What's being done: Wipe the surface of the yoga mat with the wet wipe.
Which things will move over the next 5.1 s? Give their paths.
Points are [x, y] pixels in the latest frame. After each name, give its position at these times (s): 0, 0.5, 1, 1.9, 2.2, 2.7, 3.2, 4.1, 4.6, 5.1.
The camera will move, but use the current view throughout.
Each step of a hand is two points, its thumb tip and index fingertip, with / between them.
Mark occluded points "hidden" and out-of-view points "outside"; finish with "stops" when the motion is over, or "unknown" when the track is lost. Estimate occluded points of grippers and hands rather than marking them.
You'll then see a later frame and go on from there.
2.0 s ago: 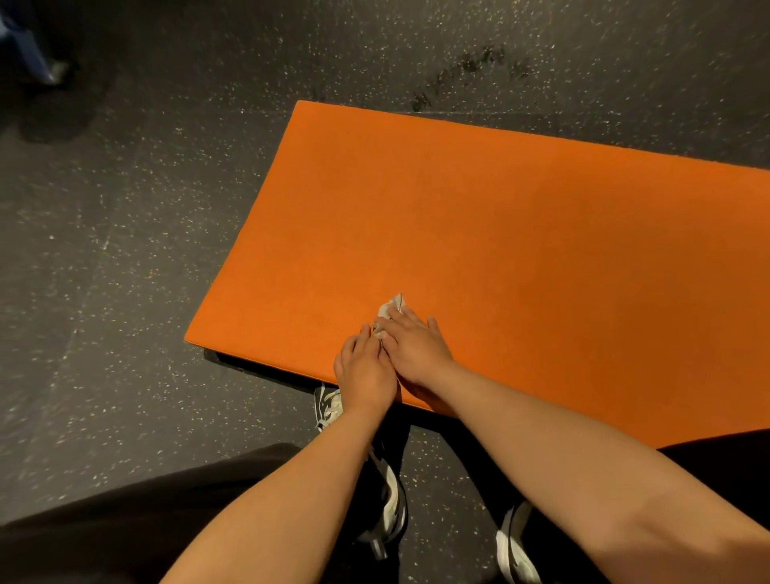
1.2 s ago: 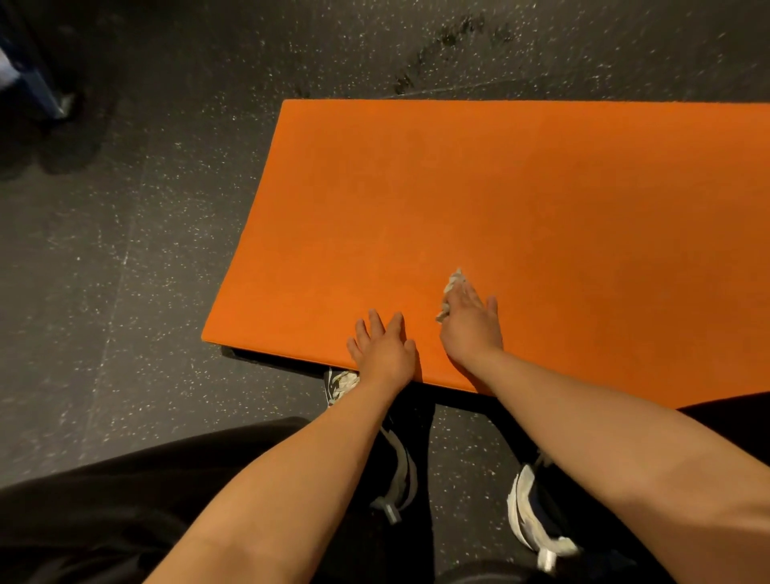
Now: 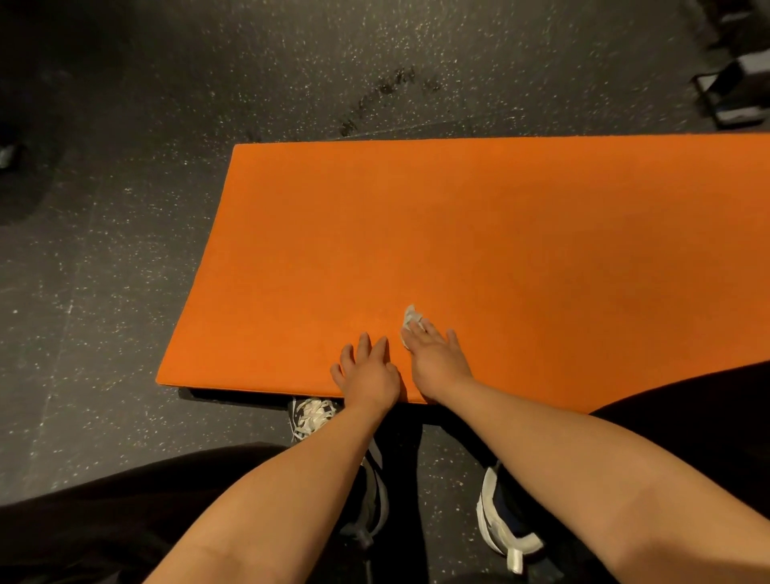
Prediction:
white wet wipe: [411, 321] [420, 311] [418, 287] [437, 265] [382, 295] [398, 306] [376, 282] [367, 285] [368, 267] [372, 256]
left hand: [386, 362]/[381, 335] [377, 353]/[376, 328] [366, 331]/[362, 310] [366, 329]/[355, 308] [371, 331]/[364, 310] [390, 333]/[384, 311] [362, 316]/[352, 293] [361, 315]/[352, 293] [356, 298]/[349, 278] [360, 296]/[351, 275]
right hand: [421, 353]/[405, 321] [418, 340]/[416, 311] [408, 319]/[411, 291] [418, 292]/[431, 266] [391, 324]/[380, 297] [404, 336]/[393, 309] [385, 308]/[372, 283] [379, 314]/[361, 285] [372, 296]/[364, 267] [379, 289]/[369, 256]

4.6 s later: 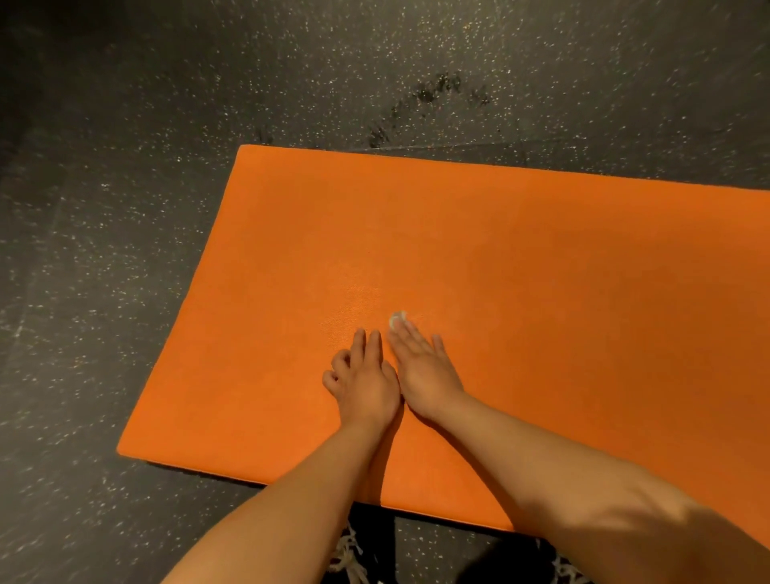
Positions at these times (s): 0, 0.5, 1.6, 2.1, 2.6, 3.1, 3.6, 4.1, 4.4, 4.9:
white wet wipe: [397, 320] [403, 307] [412, 279] [418, 268] [422, 260] [441, 253] [425, 243] [422, 228] [489, 214] [486, 213]
left hand: [381, 360]/[372, 330] [385, 357]/[375, 327] [389, 329]/[383, 301] [396, 319]/[390, 293] [394, 314]/[391, 286] [408, 296]/[403, 270] [417, 273]/[410, 247] [400, 254]/[400, 234] [398, 257]/[397, 234] [411, 254]/[402, 230]
right hand: [400, 358]/[392, 319] [408, 349]/[398, 306] [418, 318]/[410, 277] [417, 309]/[416, 266] [428, 302]/[417, 259] [433, 291]/[435, 251] [426, 275]/[422, 240] [422, 263]/[417, 224] [481, 258]/[483, 210] [477, 249]/[482, 211]

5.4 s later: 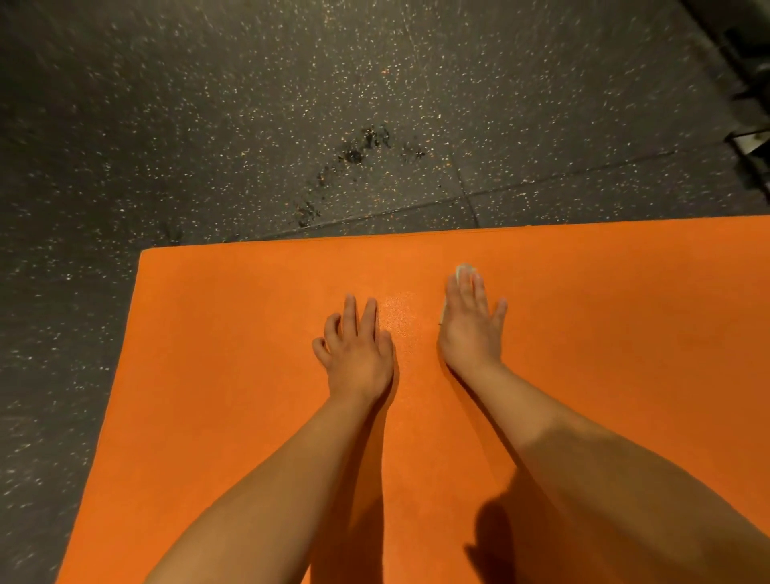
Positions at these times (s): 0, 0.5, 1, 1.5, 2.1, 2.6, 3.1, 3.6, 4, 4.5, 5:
white wet wipe: [464, 273] [404, 268] [431, 247] [373, 241] [416, 240] [336, 314] [320, 463] outside outside outside outside
orange yoga mat: [451, 412] [451, 412] [451, 412] [451, 412] [451, 412] [451, 412] [451, 412] [451, 412] [451, 412] [487, 390] [455, 394]
left hand: [382, 329]/[369, 300] [381, 310]/[373, 282] [385, 298]/[374, 270] [374, 300]/[360, 262] [366, 315]/[350, 284] [331, 386]/[319, 359] [322, 531]/[304, 483] outside outside outside outside
right hand: [458, 317]/[459, 270] [414, 304]/[401, 264] [431, 284]/[426, 243] [379, 283]/[367, 241] [407, 282]/[411, 238] [342, 352]/[332, 316] [330, 514]/[314, 464] outside outside outside outside

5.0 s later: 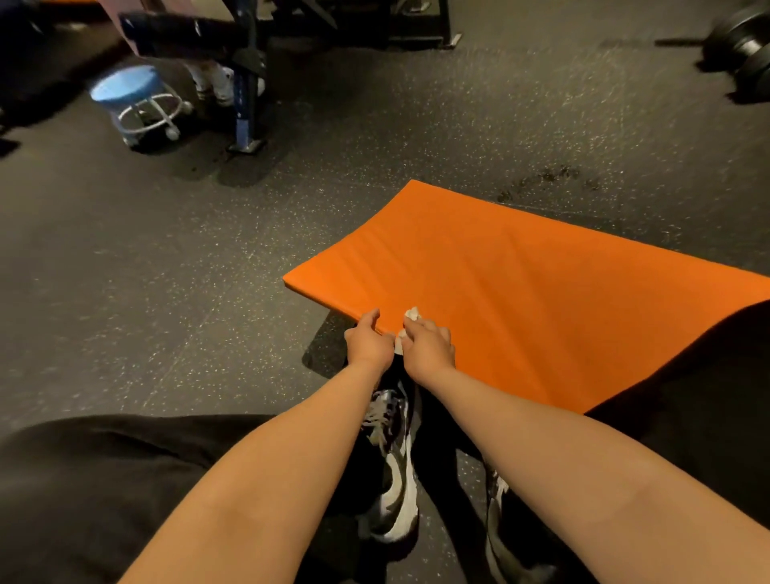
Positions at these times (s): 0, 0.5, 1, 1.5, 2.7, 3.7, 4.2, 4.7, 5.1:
white wet wipe: [408, 324] [421, 344] [363, 342] [385, 342] [401, 352] [399, 332] [407, 338] [377, 335] [374, 336]
orange yoga mat: [559, 311] [557, 313] [517, 308] stops
left hand: [387, 332]/[374, 310] [379, 350]/[369, 333] [359, 360]/[348, 349] [376, 364]/[379, 341] [405, 387]/[410, 355] [395, 358]/[396, 335] [398, 363]/[405, 340] [373, 362]/[374, 338] [384, 362]/[380, 341]
right hand: [407, 336]/[404, 317] [415, 352]/[419, 342] [355, 351]/[354, 358] [398, 367]/[395, 353] [409, 367]/[409, 353] [412, 367]/[414, 344] [419, 363]/[421, 347] [391, 354]/[391, 341] [384, 355]/[378, 337]

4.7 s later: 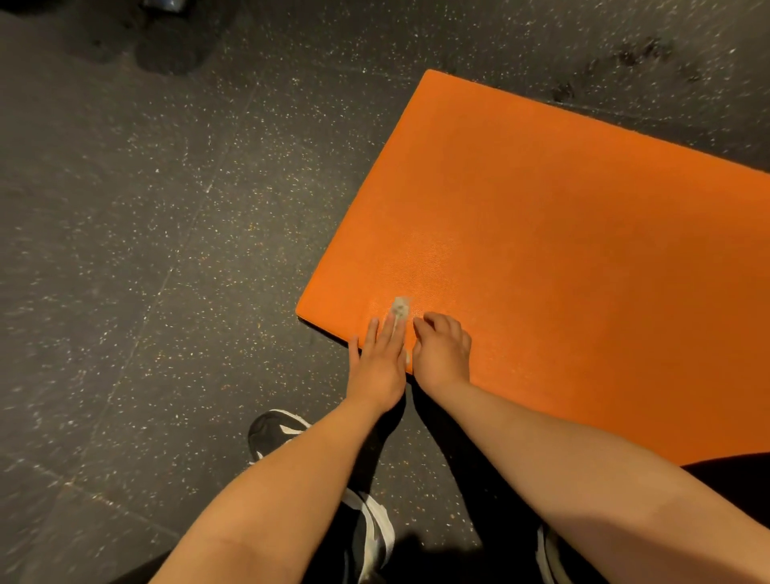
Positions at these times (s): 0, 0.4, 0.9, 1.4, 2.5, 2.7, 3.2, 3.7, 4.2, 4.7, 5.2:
white wet wipe: [399, 311] [396, 313] [389, 322] [423, 314] [406, 304] [437, 284] [429, 290] [415, 292] [413, 273] [419, 287] [452, 282]
left hand: [398, 347]/[396, 314] [412, 348]/[404, 317] [398, 350]/[394, 326] [409, 343]/[406, 316] [400, 338]/[394, 312] [401, 341]/[392, 311] [409, 331]/[403, 297] [400, 332]/[396, 297] [391, 328]/[378, 298] [412, 330]/[399, 299] [417, 332]/[415, 299]
right hand: [420, 338]/[418, 316] [412, 340]/[402, 313] [408, 342]/[396, 323] [432, 345]/[415, 319] [422, 339]/[404, 304] [442, 325]/[437, 283] [438, 322]/[427, 288] [426, 330]/[410, 296] [426, 313]/[411, 270] [425, 322]/[418, 284] [446, 311]/[450, 281]

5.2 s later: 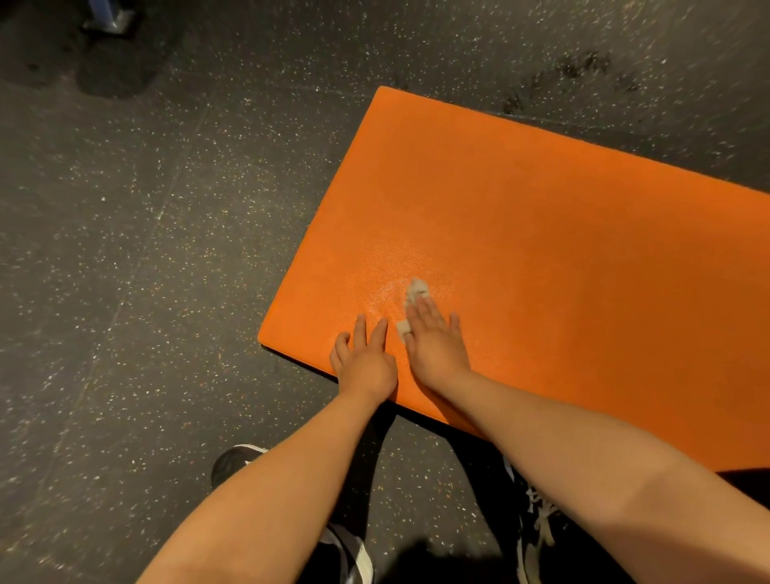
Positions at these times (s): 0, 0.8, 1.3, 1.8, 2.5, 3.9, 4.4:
white wet wipe: [415, 297] [441, 265] [427, 241] [453, 246] [413, 259] [416, 228] [415, 217]
left hand: [383, 351]/[380, 317] [387, 331]/[376, 298] [373, 311]/[361, 284] [373, 303]/[366, 274] [390, 300]/[386, 272] [391, 265]/[389, 241] [395, 250]/[396, 229]
right hand: [411, 328]/[414, 297] [433, 295]/[438, 265] [424, 277]/[425, 243] [441, 276]/[450, 247] [407, 295]/[408, 263] [413, 267]/[412, 227] [408, 250]/[411, 218]

